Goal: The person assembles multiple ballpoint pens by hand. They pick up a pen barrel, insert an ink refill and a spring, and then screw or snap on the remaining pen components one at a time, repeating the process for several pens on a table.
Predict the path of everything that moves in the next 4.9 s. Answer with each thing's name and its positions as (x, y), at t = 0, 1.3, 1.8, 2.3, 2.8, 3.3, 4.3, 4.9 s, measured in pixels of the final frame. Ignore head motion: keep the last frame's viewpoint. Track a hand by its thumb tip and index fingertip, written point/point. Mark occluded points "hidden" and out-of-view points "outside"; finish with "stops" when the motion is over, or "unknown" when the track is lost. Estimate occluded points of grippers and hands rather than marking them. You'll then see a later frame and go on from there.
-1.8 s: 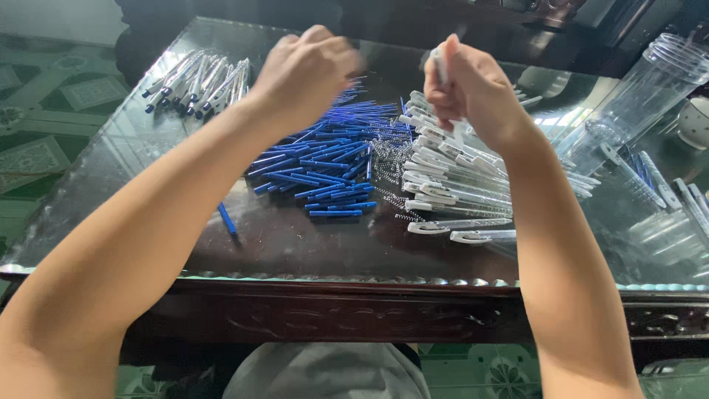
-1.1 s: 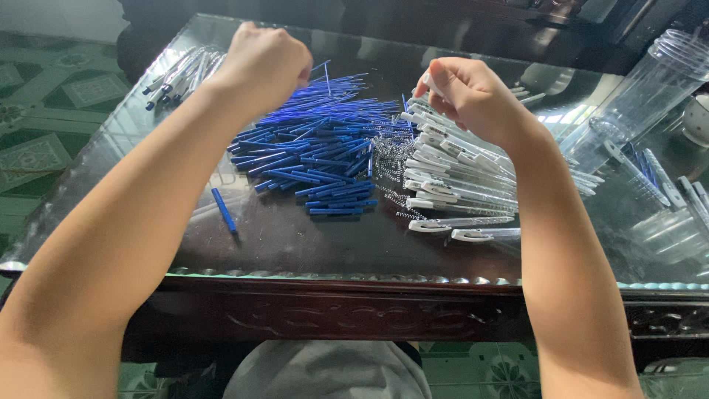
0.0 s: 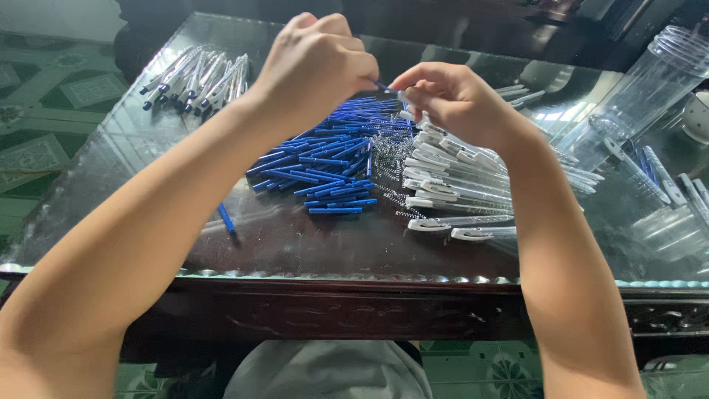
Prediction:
clear pen barrel with white clip: (414, 101) (419, 113) (417, 116) (411, 112) (412, 103) (404, 98) (343, 42) hidden
blue pen plunger tube: hidden hidden hidden (358, 105) (370, 97) (373, 94) (305, 43) hidden
left hand: (374, 79)/(369, 81) (327, 127)/(323, 122) (342, 120)/(339, 114) (367, 114)/(363, 106) (364, 102)/(363, 100) (372, 101)/(351, 92) (316, 47)/(284, 72) (255, 43)/(217, 56)
right hand: (408, 92)/(392, 95) (417, 118)/(395, 121) (405, 117)/(388, 122) (392, 118)/(383, 111) (396, 118)/(378, 91) (394, 115)/(382, 75) (407, 107)/(409, 46) (436, 120)/(438, 113)

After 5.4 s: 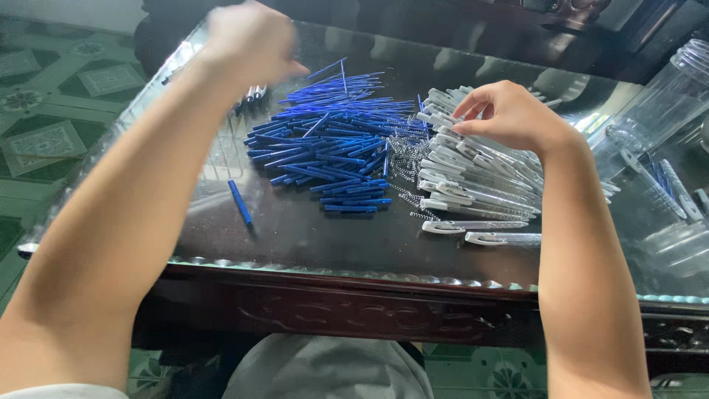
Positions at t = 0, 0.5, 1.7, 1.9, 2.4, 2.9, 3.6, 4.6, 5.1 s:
clear pen barrel with white clip: hidden (457, 110) (442, 112) (440, 82) (444, 85) (446, 96) (443, 107) stops
left hand: (306, 69)/(268, 70) (388, 141)/(388, 138) (417, 103)/(417, 98) (391, 74)/(386, 78) (319, 101)/(309, 102) (365, 106)/(358, 102) (292, 152)/(290, 138) (337, 139)/(332, 129) (344, 135)/(338, 124)
right hand: (454, 130)/(454, 123) (464, 107)/(450, 105) (422, 118)/(416, 111) (433, 86)/(425, 68) (455, 99)/(422, 68) (419, 107)/(418, 95) (420, 117)/(433, 130) stops

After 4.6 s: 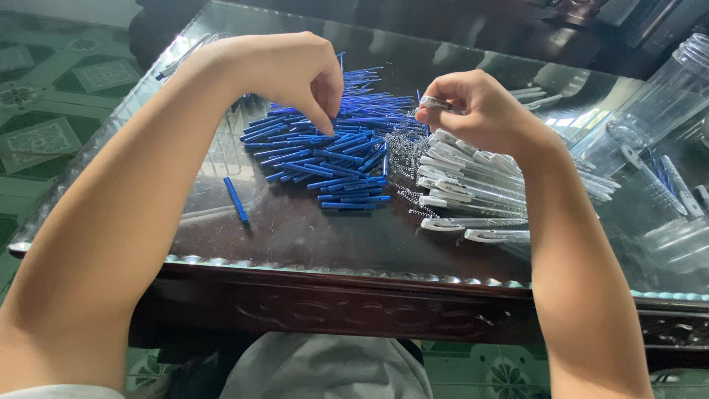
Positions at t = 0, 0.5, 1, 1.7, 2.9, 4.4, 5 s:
clear pen barrel with white clip: (440, 104) (441, 103) (448, 94) (447, 101) (439, 81) (225, 8) hidden
left hand: (334, 134)/(330, 124) (342, 130)/(335, 119) (341, 119)/(343, 108) (334, 112)/(337, 103) (382, 70)/(353, 71) (207, 30)/(212, 34) (213, 62)/(183, 51)
right hand: (417, 117)/(426, 126) (416, 113)/(428, 126) (420, 104)/(425, 118) (427, 112)/(410, 95) (407, 86)/(411, 68) (461, 66)/(479, 19) (444, 94)/(447, 76)

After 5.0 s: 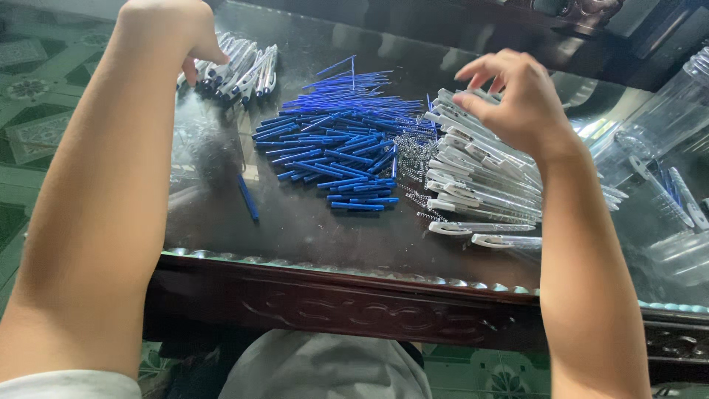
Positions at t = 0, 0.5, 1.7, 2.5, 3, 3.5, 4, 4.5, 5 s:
clear pen barrel with white clip: hidden (468, 137) (460, 112) (452, 114) (457, 79) (455, 88) (454, 96) (455, 114) (453, 113)
left hand: (227, 61)/(198, 49) (379, 107)/(379, 94) (403, 142)/(396, 137) (411, 106)/(409, 109) (365, 90)/(372, 81) (328, 97)/(336, 102) (333, 97)/(331, 98) (363, 63)/(354, 64) (368, 62)/(360, 64)
right hand: (454, 99)/(458, 82) (446, 140)/(452, 131) (440, 111)/(431, 107) (433, 119)/(415, 112) (447, 76)/(435, 48) (447, 89)/(435, 72) (444, 99)/(433, 84) (446, 114)/(430, 104) (454, 113)/(428, 101)

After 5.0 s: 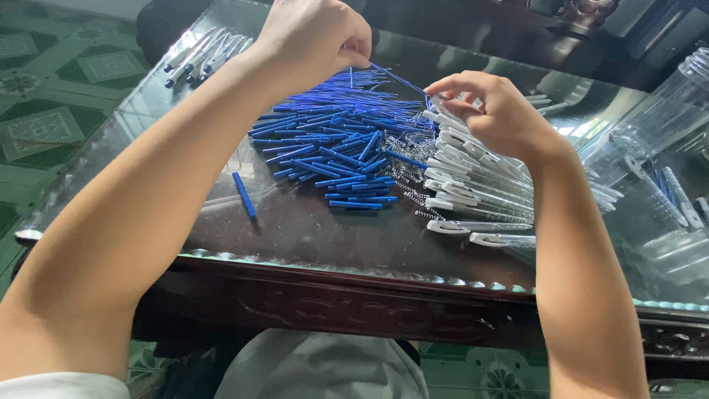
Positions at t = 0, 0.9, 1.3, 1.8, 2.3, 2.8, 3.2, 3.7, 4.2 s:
clear pen barrel with white clip: (451, 110) (462, 89) (460, 94) (479, 89) (464, 98) (461, 102) (450, 102) (452, 89) (457, 82)
thin blue ink refill: (399, 80) (431, 70) (426, 75) (441, 78) (424, 89) (418, 92) hidden hidden hidden
blue pen plunger tube: (407, 160) (407, 160) (416, 165) (387, 73) (384, 81) (385, 87) (403, 94) (408, 78) (415, 84)
left hand: (365, 58)/(357, 61) (417, 165)/(422, 141) (410, 172)/(410, 159) (382, 86)/(382, 69) (383, 93)/(383, 80) (392, 95)/(390, 87) (402, 100)/(399, 92) (392, 85)/(376, 81) (418, 94)/(385, 85)
right hand: (452, 110)/(426, 97) (456, 91)/(441, 82) (453, 93)/(438, 85) (475, 89)/(455, 83) (468, 99)/(437, 94) (454, 100)/(430, 98) (430, 105)/(421, 91) (423, 104)/(435, 84) (423, 89)/(433, 78)

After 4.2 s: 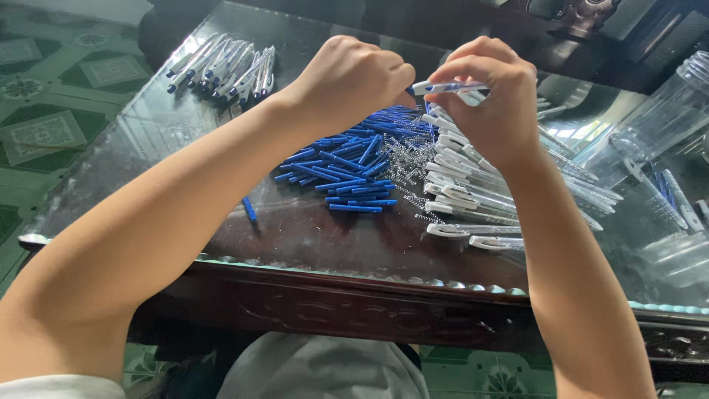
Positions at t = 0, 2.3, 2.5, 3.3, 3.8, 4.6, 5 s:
clear pen barrel with white clip: hidden hidden hidden (457, 100) (448, 120) (444, 117) (464, 74)
small metal spring: hidden hidden hidden (400, 146) (414, 117) (419, 110) hidden
right hand: (421, 94)/(430, 84) (450, 134)/(453, 114) (451, 135)/(449, 129) (456, 102)/(448, 111) (441, 121)/(438, 133) (433, 117)/(423, 126) (465, 65)/(457, 100)

